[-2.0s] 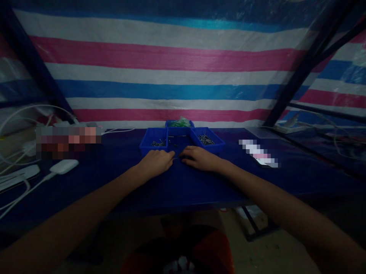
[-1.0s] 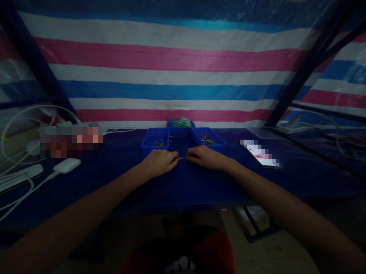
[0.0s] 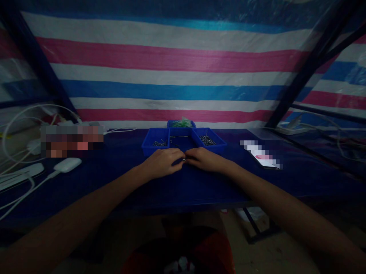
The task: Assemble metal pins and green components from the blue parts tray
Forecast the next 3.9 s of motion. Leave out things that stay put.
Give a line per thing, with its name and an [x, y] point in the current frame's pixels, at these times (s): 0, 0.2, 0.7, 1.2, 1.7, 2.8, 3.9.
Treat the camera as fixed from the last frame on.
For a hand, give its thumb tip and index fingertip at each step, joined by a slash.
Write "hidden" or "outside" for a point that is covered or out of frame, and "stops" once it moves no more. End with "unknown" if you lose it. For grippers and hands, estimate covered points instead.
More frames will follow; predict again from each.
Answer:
left hand: [182, 162]/[184, 160] [180, 161]/[178, 160] [179, 159]/[175, 161] [179, 158]/[178, 159] [178, 158]/[175, 159] [180, 157]/[175, 159] [180, 164]/[179, 162]

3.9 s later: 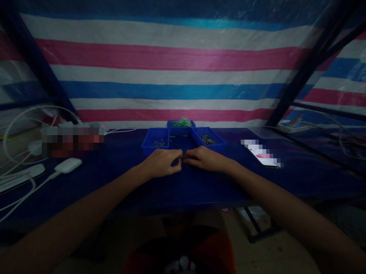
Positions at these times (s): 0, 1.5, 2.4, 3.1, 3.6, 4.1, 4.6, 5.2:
thin metal pin: [181, 160] [182, 153] [182, 153] [183, 156] [186, 146] [175, 146] [177, 150] [178, 155]
left hand: [179, 163]/[179, 162] [177, 156]/[174, 157] [177, 155]/[176, 157] [178, 160]/[174, 161] [177, 164]/[174, 162] [175, 164]/[173, 162] [174, 162]/[170, 162] [176, 161]/[174, 160]
right hand: [186, 162]/[184, 163] [189, 156]/[188, 157] [190, 157]/[187, 157] [191, 155]/[188, 155] [194, 145]/[192, 145] [202, 135]/[200, 133] [175, 144]/[175, 145] [182, 157]/[180, 158]

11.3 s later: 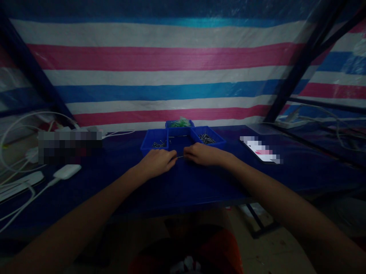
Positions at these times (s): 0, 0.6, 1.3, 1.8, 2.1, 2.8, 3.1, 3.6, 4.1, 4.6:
thin metal pin: [181, 157] [180, 156] [180, 154] [178, 153] [177, 150] hidden hidden hidden hidden [180, 160]
left hand: [176, 160]/[173, 159] [176, 159]/[172, 159] [176, 157]/[173, 157] [175, 155]/[170, 157] [174, 150]/[169, 154] [176, 162]/[172, 162] stops
right hand: [186, 157]/[187, 160] [187, 158]/[187, 161] [187, 156]/[186, 159] [184, 162]/[180, 157] [183, 160]/[177, 157] [181, 158]/[175, 148] [175, 154]/[170, 146] [178, 154]/[177, 154] [185, 161]/[180, 162] [185, 160]/[180, 160]

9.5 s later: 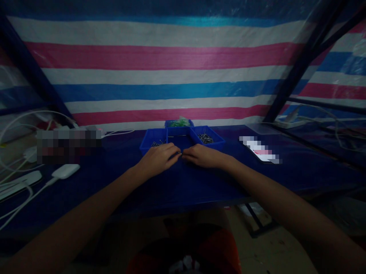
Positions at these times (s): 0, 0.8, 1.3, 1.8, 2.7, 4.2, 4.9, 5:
thin metal pin: [180, 154] [180, 157] [180, 155] [177, 158] [181, 159] [183, 163] stops
left hand: [178, 156]/[179, 154] [177, 160]/[176, 159] [175, 158]/[172, 160] [172, 159]/[170, 161] [174, 161]/[173, 161] [176, 165]/[174, 166] stops
right hand: [184, 158]/[186, 162] [183, 160]/[183, 161] [185, 155]/[187, 159] [185, 160]/[184, 161] [202, 141]/[198, 142] [186, 127]/[185, 125] [211, 129]/[210, 127] [211, 130]/[210, 128]

